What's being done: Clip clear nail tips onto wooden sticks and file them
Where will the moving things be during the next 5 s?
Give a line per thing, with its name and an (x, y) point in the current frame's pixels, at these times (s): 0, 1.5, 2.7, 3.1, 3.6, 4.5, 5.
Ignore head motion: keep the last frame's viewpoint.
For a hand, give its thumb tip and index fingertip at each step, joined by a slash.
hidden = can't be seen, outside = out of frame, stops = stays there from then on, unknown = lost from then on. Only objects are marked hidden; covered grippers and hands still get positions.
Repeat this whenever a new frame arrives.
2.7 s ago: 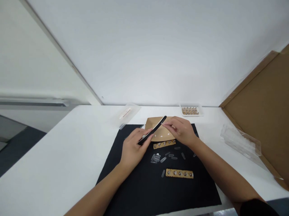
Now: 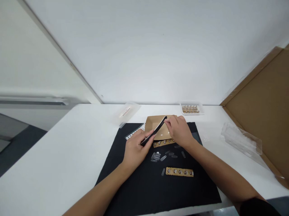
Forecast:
clear nail tip: (165, 121) (159, 128) (161, 127) (160, 127) (165, 120) (173, 115) (171, 119)
right hand: (164, 123)/(165, 126) (161, 128)/(162, 130) (164, 126)/(164, 128) (163, 126)/(164, 128) (166, 122)/(167, 124) (174, 117)/(175, 118) (172, 120)/(174, 121)

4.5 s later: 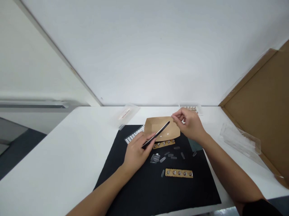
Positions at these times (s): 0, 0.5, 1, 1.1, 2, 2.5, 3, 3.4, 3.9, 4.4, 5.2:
clear nail tip: (172, 116) (170, 120) (168, 122) (164, 125) (165, 124) (162, 127) (163, 125) (166, 120) (165, 122) (163, 123) (175, 111)
right hand: (172, 118)/(174, 119) (171, 121)/(173, 122) (169, 122)/(171, 123) (167, 125)/(168, 126) (166, 124)/(168, 126) (164, 127)/(165, 128) (164, 125)/(165, 127) (168, 121)/(169, 123) (167, 123)/(167, 124) (166, 124)/(166, 126) (178, 113)/(175, 112)

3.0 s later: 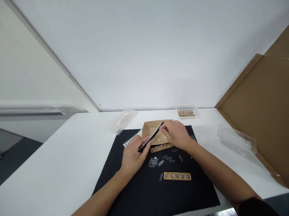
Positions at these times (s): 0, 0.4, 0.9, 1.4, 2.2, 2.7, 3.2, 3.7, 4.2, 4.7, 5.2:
black curved nail file: (152, 136) (152, 136) (152, 135) (151, 136) (152, 136) (153, 138) (151, 136) (150, 134) (151, 134) (152, 133) (147, 131)
clear nail tip: (160, 128) (163, 124) (162, 125) (161, 126) (171, 114) hidden hidden hidden hidden hidden (167, 119)
left hand: (150, 141)/(152, 138) (150, 141)/(152, 138) (150, 141)/(151, 138) (149, 140)/(151, 137) (149, 141)/(151, 137) (148, 141)/(152, 139) (142, 144)/(150, 140) (141, 144)/(146, 139) (146, 140)/(145, 134) (149, 140)/(149, 137) (145, 140)/(145, 137)
right hand: (162, 128)/(163, 130) (165, 124)/(166, 126) (164, 126)/(164, 127) (163, 127)/(163, 129) (174, 116)/(172, 115) (168, 128)/(169, 130) (164, 129)/(166, 131) (164, 124)/(166, 126) (164, 122)/(166, 124) (168, 119)/(168, 121) (169, 119)/(170, 122)

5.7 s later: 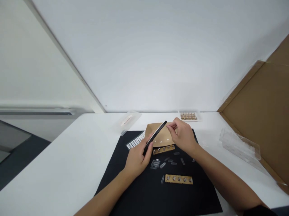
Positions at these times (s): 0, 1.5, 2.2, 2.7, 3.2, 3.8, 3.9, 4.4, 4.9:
clear nail tip: (167, 125) (166, 127) (159, 137) (160, 134) (162, 132) (165, 130) (168, 126) (163, 131) (160, 136)
left hand: (151, 144)/(153, 135) (154, 143)/(156, 139) stops
right hand: (169, 126)/(171, 129) (167, 129)/(169, 130) (162, 136)/(164, 138) (163, 133)/(165, 135) (164, 133)/(166, 134) (166, 131)/(168, 132) (169, 127)/(171, 128) (165, 132)/(166, 133) (162, 137)/(163, 137)

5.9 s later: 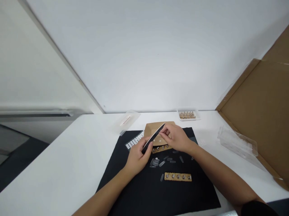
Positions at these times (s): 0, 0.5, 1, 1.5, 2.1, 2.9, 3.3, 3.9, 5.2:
black curved nail file: (153, 137) (153, 136) (153, 136) (151, 134) (154, 137) (155, 137) (153, 144) (128, 159) (131, 160)
clear nail tip: (159, 133) (166, 124) (159, 133) (173, 129) (173, 137) (172, 127) (182, 135) stops
left hand: (152, 142)/(154, 139) (151, 141)/(154, 137) (151, 142)/(154, 137) (148, 141)/(151, 136) (150, 144)/(152, 139) (152, 142)/(155, 140) (150, 151)/(149, 154) (126, 168)/(128, 156) (157, 161)/(155, 162)
right hand: (162, 133)/(163, 133) (168, 125)/(168, 124) (160, 133)/(161, 134) (173, 129)/(174, 130) (174, 136)/(175, 138) (176, 129)/(172, 130) (197, 159)/(191, 158) (172, 152)/(172, 140) (188, 157)/(188, 155)

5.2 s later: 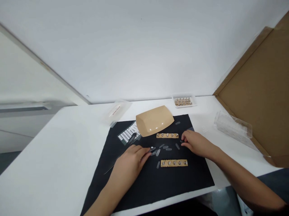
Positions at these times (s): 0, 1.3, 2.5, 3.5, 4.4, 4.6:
left hand: (151, 152)/(150, 152) (157, 139)/(156, 139) (155, 139)/(154, 138) (164, 165)/(164, 164) (162, 164)/(163, 161) (163, 163)/(163, 159)
right hand: (184, 144)/(183, 142) (172, 145)/(172, 140) (173, 143)/(174, 135) (180, 165)/(179, 158) (175, 163)/(176, 157) (175, 163)/(176, 158)

